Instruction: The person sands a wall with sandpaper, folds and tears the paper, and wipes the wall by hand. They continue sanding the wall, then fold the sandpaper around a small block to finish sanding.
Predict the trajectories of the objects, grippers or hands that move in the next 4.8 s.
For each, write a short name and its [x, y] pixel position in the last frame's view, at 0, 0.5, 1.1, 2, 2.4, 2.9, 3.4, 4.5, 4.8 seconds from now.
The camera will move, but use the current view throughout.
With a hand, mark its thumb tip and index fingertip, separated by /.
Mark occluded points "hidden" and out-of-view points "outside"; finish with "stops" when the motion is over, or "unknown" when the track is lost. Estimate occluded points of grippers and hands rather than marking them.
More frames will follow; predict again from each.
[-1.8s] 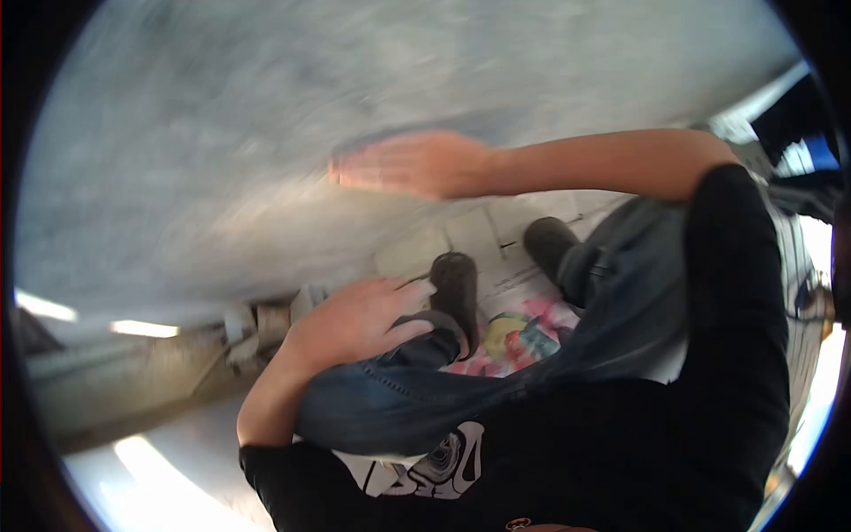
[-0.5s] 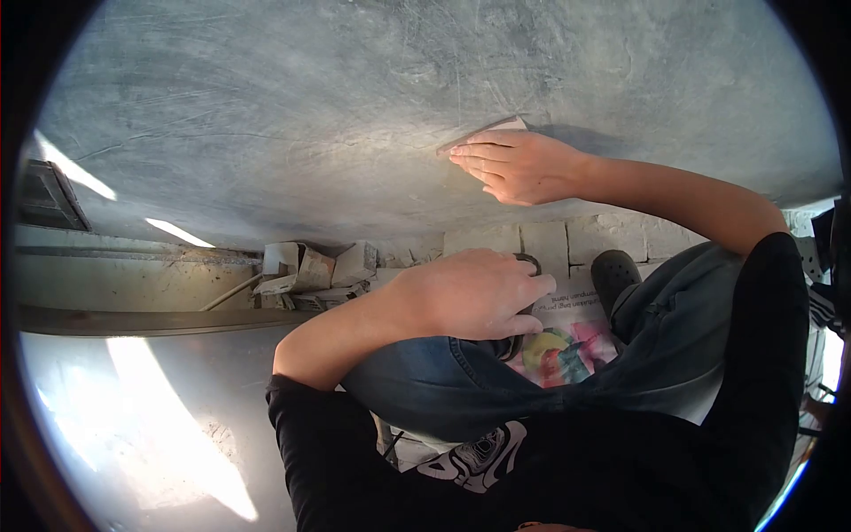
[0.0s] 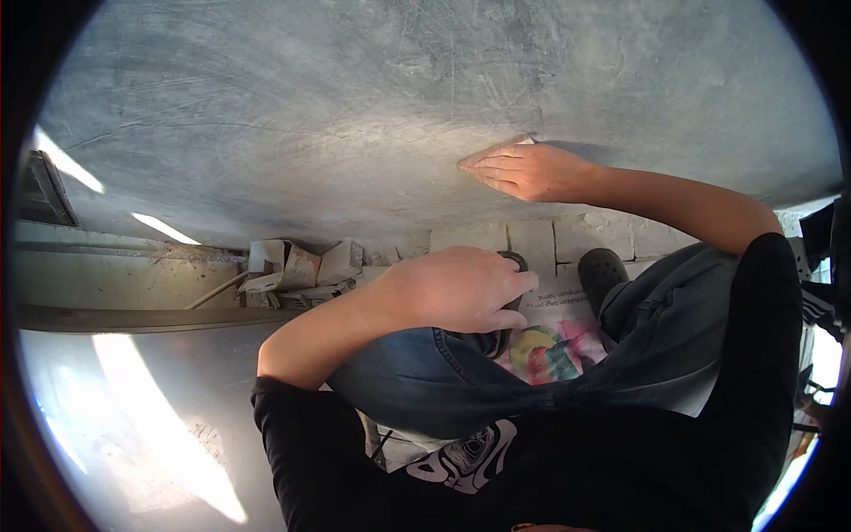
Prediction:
reddish-brown sandpaper: [495, 150] [522, 144] [443, 148] [463, 154] [581, 210] [566, 245] [561, 254] [515, 199] [286, 51]
left hand: [523, 322]/[520, 288] [525, 320]/[520, 288] [515, 322]/[511, 291] [512, 304]/[506, 276] [515, 291]/[513, 261] [520, 273]/[519, 237] [517, 278]/[511, 241] [493, 282]/[472, 250] [478, 275]/[463, 240]
right hand: [508, 180]/[481, 172] [531, 177]/[499, 160] [460, 183]/[414, 179] [476, 191]/[433, 192] [588, 235]/[567, 237] [582, 252]/[555, 255] [571, 266]/[548, 265] [542, 237]/[512, 233] [341, 104]/[264, 107]

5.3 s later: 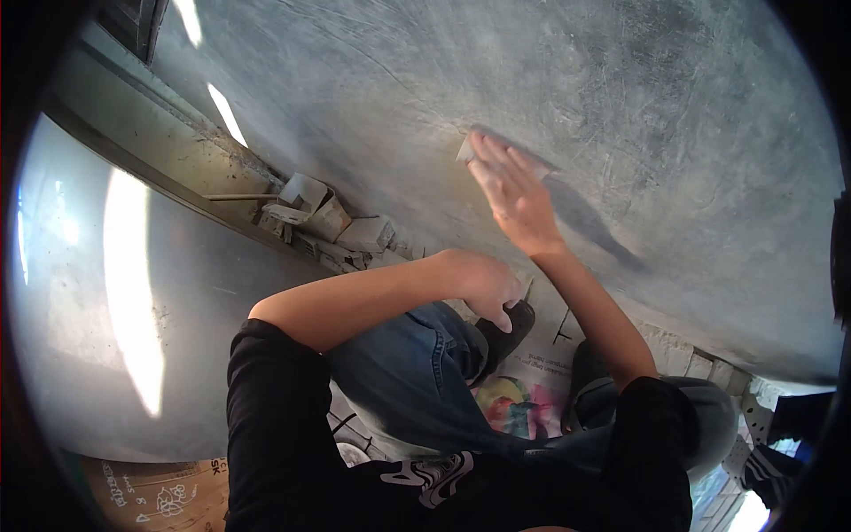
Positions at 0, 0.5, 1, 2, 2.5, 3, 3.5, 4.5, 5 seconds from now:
reddish-brown sandpaper: [505, 152] [502, 160] [494, 151] [492, 179] [515, 182] [485, 209] [493, 221] [502, 243] [496, 229]
left hand: [505, 333]/[504, 306] [505, 342]/[505, 314] [509, 340]/[508, 313] [401, 61]/[519, 75] [500, 163]/[520, 127] [464, 194]/[477, 180] [486, 204]/[479, 183] [491, 225]/[486, 207] [475, 207]/[470, 191]
right hand: [496, 178]/[482, 159] [486, 206]/[483, 163] [486, 201]/[481, 152] [542, 193]/[494, 133] [545, 187]/[531, 151] [524, 225]/[488, 215] [502, 251]/[476, 264] [524, 221]/[522, 210] [518, 212]/[517, 205]

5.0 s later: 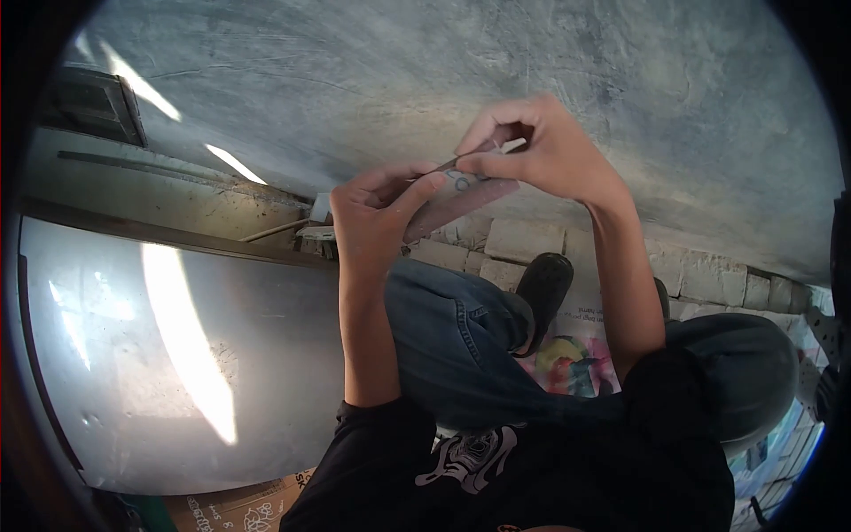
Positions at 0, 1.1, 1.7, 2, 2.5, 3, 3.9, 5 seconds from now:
reddish-brown sandpaper: [460, 193] [479, 200] [486, 191] [475, 184] [466, 181] [492, 159] [515, 145] [469, 137]
left hand: [435, 179]/[429, 165] [473, 200]/[472, 185] [476, 196]/[472, 169] [466, 194]/[460, 160] [452, 187]/[444, 165] [444, 186]/[435, 164] [473, 218]/[475, 205] [509, 312]/[513, 280]
right hand: [472, 170]/[471, 164] [506, 196]/[500, 186] [507, 197]/[505, 185] [504, 187]/[498, 174] [483, 188]/[465, 186] [503, 159]/[486, 179] [514, 143]/[511, 159] [476, 133]/[470, 144]

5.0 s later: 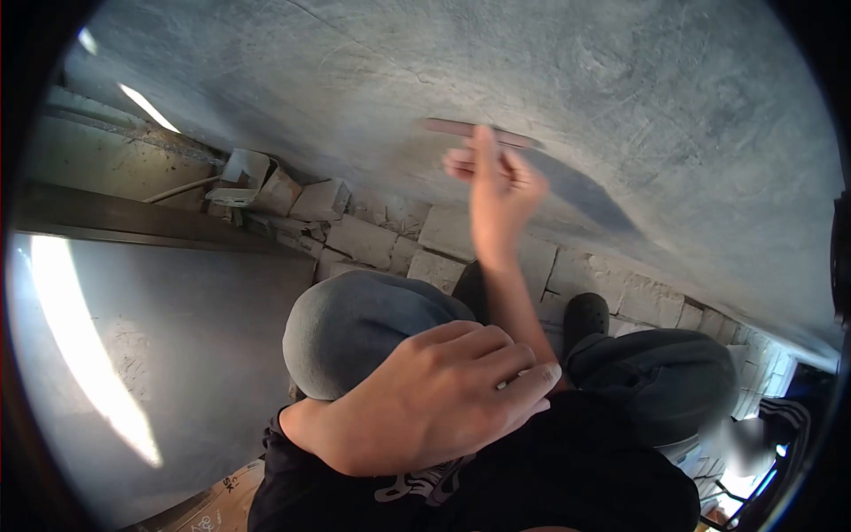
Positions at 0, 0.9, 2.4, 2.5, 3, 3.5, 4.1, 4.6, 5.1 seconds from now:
reddish-brown sandpaper: [476, 132] [512, 137] [491, 135] [490, 136] [528, 139] [507, 142] [559, 155] [572, 162] [579, 163]
left hand: [531, 402]/[544, 369] [498, 422]/[515, 378] [484, 413]/[508, 357] [485, 410]/[508, 353] [487, 409]/[512, 353] [495, 409]/[513, 354] [492, 409]/[511, 351] [494, 409]/[518, 351] [495, 409]/[522, 347]
right hand: [491, 131]/[473, 141] [528, 137]/[506, 151] [499, 131]/[485, 145] [501, 133]/[486, 149] [544, 137]/[521, 152] [521, 140]/[503, 154] [551, 151]/[534, 165] [573, 158]/[555, 172] [568, 156]/[550, 166]

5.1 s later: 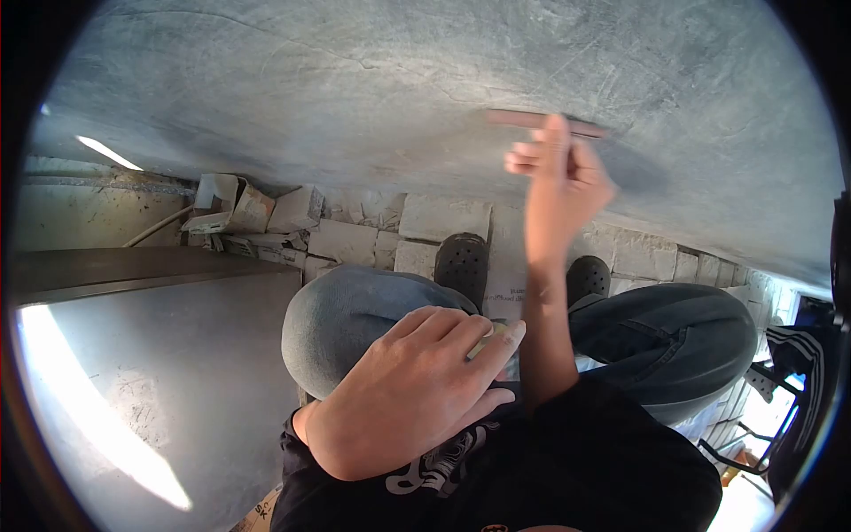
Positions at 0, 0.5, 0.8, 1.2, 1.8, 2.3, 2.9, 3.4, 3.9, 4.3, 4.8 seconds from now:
reddish-brown sandpaper: [547, 124] [527, 134] [457, 126] [483, 121] [457, 121] [448, 126] [491, 129] [598, 266] [566, 373] [492, 367] [447, 366]
left hand: [502, 395]/[518, 326] [497, 397]/[506, 333] [505, 398]/[519, 332] [508, 400]/[518, 339] [502, 404]/[513, 342] [510, 402]/[526, 337] [517, 407]/[538, 354] [605, 415]/[609, 364] [520, 370]/[534, 308] [465, 385]/[476, 344] [423, 379]/[429, 342]
right hand: [534, 118]/[517, 131] [520, 126]/[504, 143] [470, 120]/[460, 143] [480, 117]/[470, 135] [471, 114]/[457, 134] [449, 122]/[438, 142] [491, 138]/[485, 144] [600, 271]/[605, 289] [577, 430]/[578, 409] [507, 455]/[530, 424] [498, 427]/[513, 387]

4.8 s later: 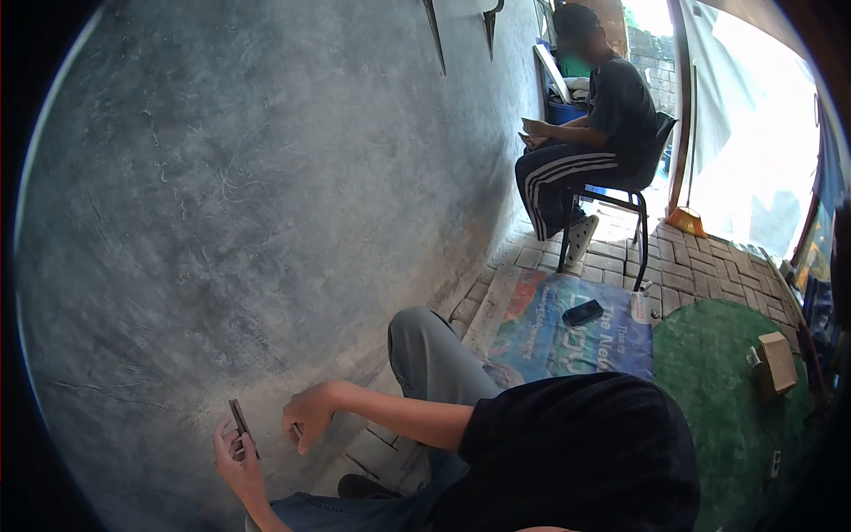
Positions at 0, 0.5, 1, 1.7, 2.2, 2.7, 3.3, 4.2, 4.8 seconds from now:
reddish-brown sandpaper: [243, 428] [249, 433] [259, 428] [295, 407] [296, 418] [296, 422] [289, 418] [288, 413] [289, 411]
left hand: [245, 438]/[230, 420] [247, 443]/[235, 424] [260, 436]/[244, 420] [297, 410]/[287, 404] [293, 420]/[285, 416] stops
right hand: [306, 455]/[304, 445] [313, 462]/[311, 452] [311, 442]/[306, 436] [333, 201]/[326, 202] [332, 392]/[330, 388] [334, 435]/[331, 427] [299, 420]/[305, 415] [297, 416]/[308, 412] [306, 416]/[307, 411]

